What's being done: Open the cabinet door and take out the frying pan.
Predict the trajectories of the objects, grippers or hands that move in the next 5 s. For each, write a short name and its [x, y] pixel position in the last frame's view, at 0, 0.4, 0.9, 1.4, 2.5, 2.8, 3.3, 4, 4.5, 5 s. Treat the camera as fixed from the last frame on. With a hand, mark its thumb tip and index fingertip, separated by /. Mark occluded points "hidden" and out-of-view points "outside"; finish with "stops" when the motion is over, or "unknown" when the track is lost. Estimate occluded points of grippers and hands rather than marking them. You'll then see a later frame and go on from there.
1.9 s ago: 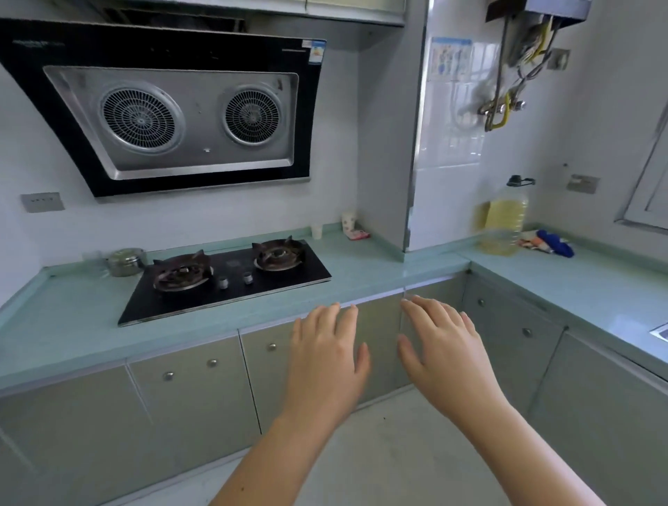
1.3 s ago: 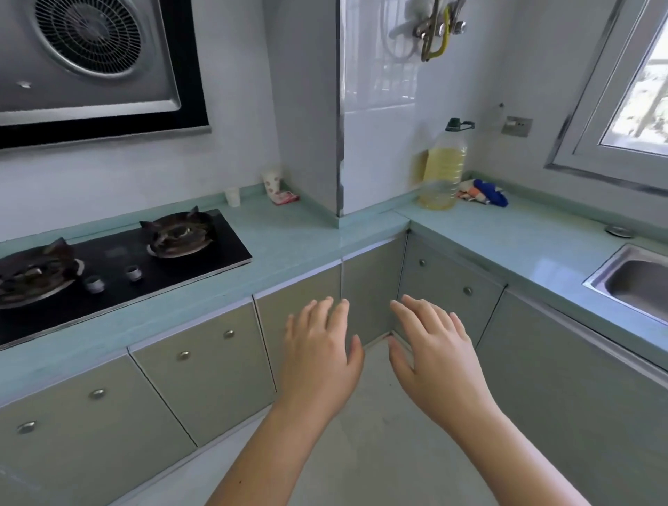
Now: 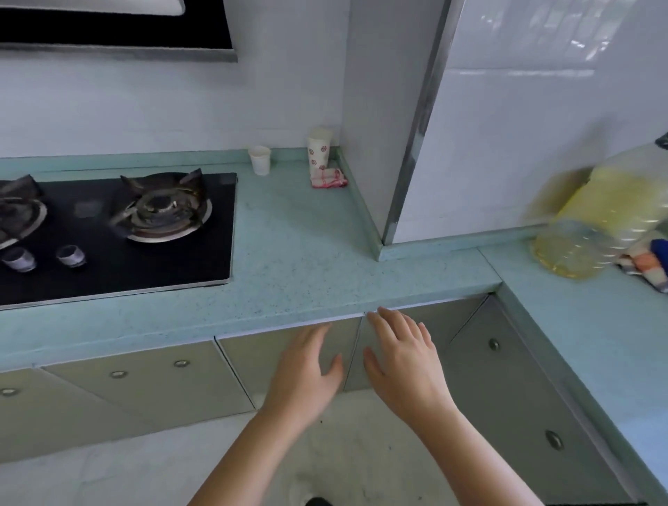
pale green cabinet door: [284, 361] [284, 361] [284, 361] [284, 361] [291, 397] [283, 413] [248, 436] [218, 439] [212, 445] [232, 405]
left hand: [339, 350]/[332, 314] [313, 328]/[304, 311] [311, 327]/[302, 328] [311, 319]/[303, 314] [302, 370]/[288, 370] [291, 385]/[279, 383] [250, 419]/[226, 413] [234, 444]/[190, 431] [237, 438]/[199, 424] [288, 400]/[267, 388]
right hand: [369, 353]/[372, 318] [329, 303]/[326, 279] [319, 322]/[314, 303] [317, 322]/[314, 302] [308, 338]/[300, 313] [304, 340]/[298, 311] [298, 339]/[300, 312] [293, 339]/[298, 314] [294, 335]/[299, 313] [314, 373]/[312, 356]

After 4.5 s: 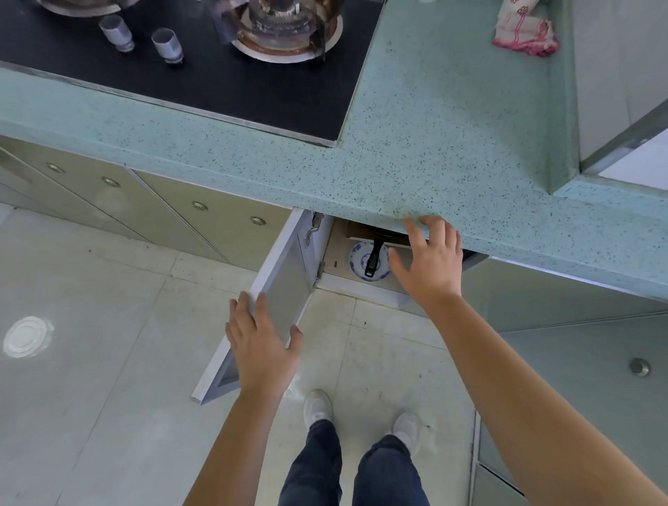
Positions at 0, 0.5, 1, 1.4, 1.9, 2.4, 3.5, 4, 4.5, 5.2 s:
pale green cabinet door: [267, 303] [276, 278] stops
black frying pan: [380, 240] [380, 240] [380, 240] [380, 240] [380, 265] [374, 258] [375, 284] [373, 330] [383, 329] [433, 372]
left hand: [292, 328]/[259, 296] [353, 308]/[335, 286] [364, 281]/[353, 266] [364, 260]/[358, 251] [375, 262]/[371, 253] [379, 264]/[376, 249] [372, 290]/[375, 272] [368, 327]/[371, 311] [375, 342]/[377, 321] [409, 400]/[406, 371]
right hand: [394, 248]/[410, 222] [392, 294]/[396, 275] [378, 281]/[382, 267] [376, 260]/[382, 251] [373, 253]/[372, 252] [370, 245]/[370, 251] [365, 267]/[368, 273] [355, 303]/[363, 308] [360, 314]/[367, 319] [379, 363]/[395, 372]

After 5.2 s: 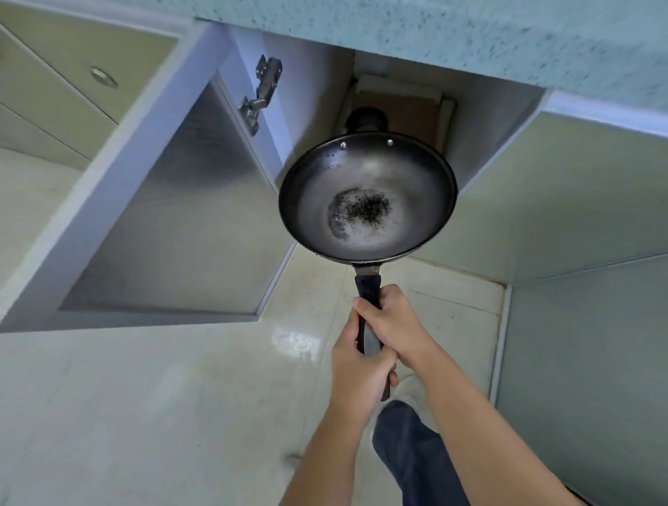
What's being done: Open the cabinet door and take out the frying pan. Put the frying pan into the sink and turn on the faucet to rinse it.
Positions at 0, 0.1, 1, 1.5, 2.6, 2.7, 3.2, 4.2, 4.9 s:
black frying pan: [367, 198] [363, 209] outside hidden hidden hidden hidden hidden hidden
left hand: [391, 347]/[389, 304] [385, 374]/[385, 324] outside unknown
right hand: [353, 297]/[374, 308] [348, 315]/[369, 328] outside unknown

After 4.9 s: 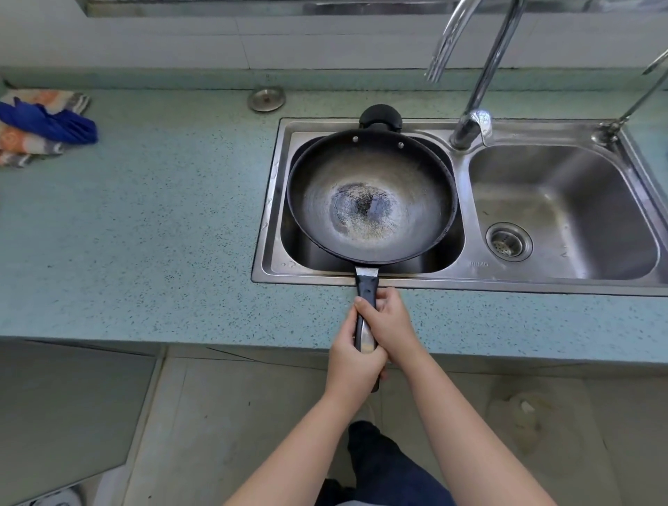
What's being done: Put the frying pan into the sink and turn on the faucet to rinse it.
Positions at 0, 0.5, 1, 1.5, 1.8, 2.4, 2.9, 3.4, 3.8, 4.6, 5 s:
left hand: [386, 346]/[386, 302] [388, 348]/[375, 304] [374, 317]/[350, 280] [375, 304]/[366, 266] [395, 277]/[388, 242] [447, 214]/[442, 182] [454, 233]/[457, 209] [454, 235]/[457, 212] [454, 235]/[457, 210] [397, 293]/[391, 262] [384, 334]/[370, 297]
right hand: [356, 297]/[367, 294] [352, 301]/[370, 297] [380, 288]/[387, 277] [414, 263]/[432, 229] [445, 255]/[467, 221] [501, 165]/[510, 135] [489, 159]/[489, 131] [495, 153]/[489, 131] [491, 138]/[485, 119] [437, 251]/[446, 216] [402, 300]/[409, 259]

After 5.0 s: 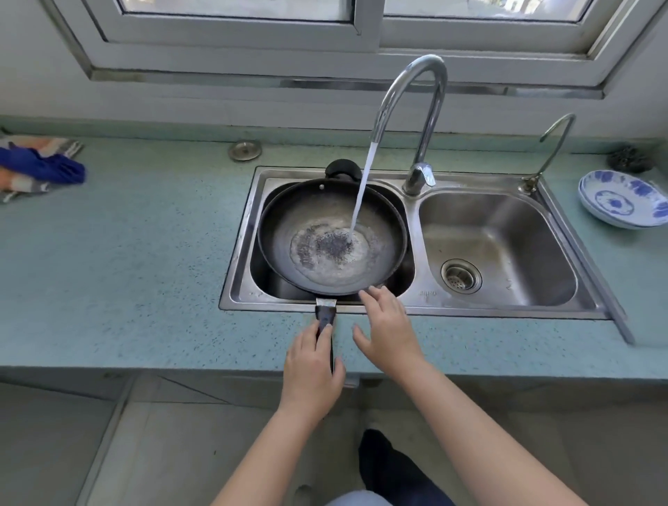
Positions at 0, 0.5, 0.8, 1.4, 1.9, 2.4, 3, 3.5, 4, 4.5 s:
black frying pan: [332, 238] [332, 238] [335, 237] [339, 239] [335, 239] [328, 229] [340, 240] [343, 239] [351, 228] [350, 227]
left hand: [338, 354]/[327, 320] [336, 360]/[315, 332] [336, 360]/[321, 335] [338, 366]/[325, 341] [364, 358]/[343, 329] [353, 355]/[330, 320] [366, 363]/[348, 331] [364, 364]/[348, 334] [352, 362]/[344, 348] [341, 348]/[326, 337]
right hand: [354, 321]/[360, 285] [323, 339]/[332, 318] [316, 337]/[329, 322] [319, 338]/[332, 324] [342, 341]/[333, 326] [335, 336]/[323, 323] [347, 340]/[346, 327] [345, 341]/[346, 328] [335, 324]/[324, 325] [328, 325]/[322, 327]

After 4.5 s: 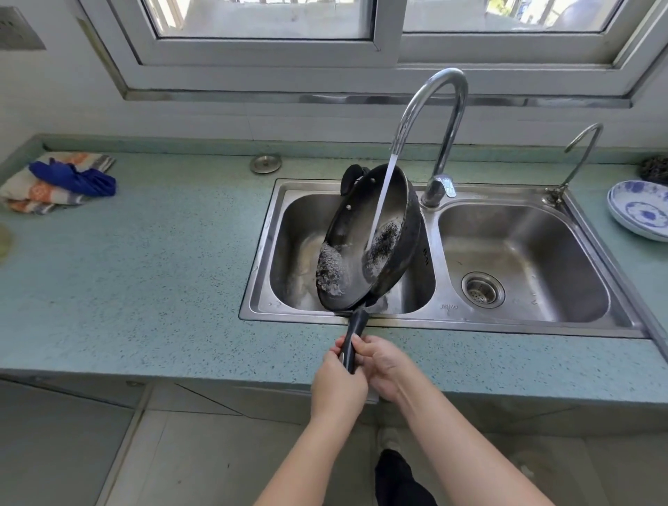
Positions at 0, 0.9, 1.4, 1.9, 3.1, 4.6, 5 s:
black frying pan: [368, 239] [368, 234] [364, 244] [359, 252] [370, 239] [367, 218] [367, 217]
left hand: [361, 362]/[345, 350] [363, 383]/[363, 373] [375, 390]/[372, 386] [375, 391]/[370, 403] [388, 387]/[381, 395] [382, 354]/[381, 358] [382, 353]/[384, 355]
right hand: [347, 337]/[342, 340] [344, 336]/[356, 338] [349, 347]/[366, 346] [347, 357]/[369, 354] [361, 351]/[377, 344] [358, 316]/[375, 310] [358, 316]/[375, 310]

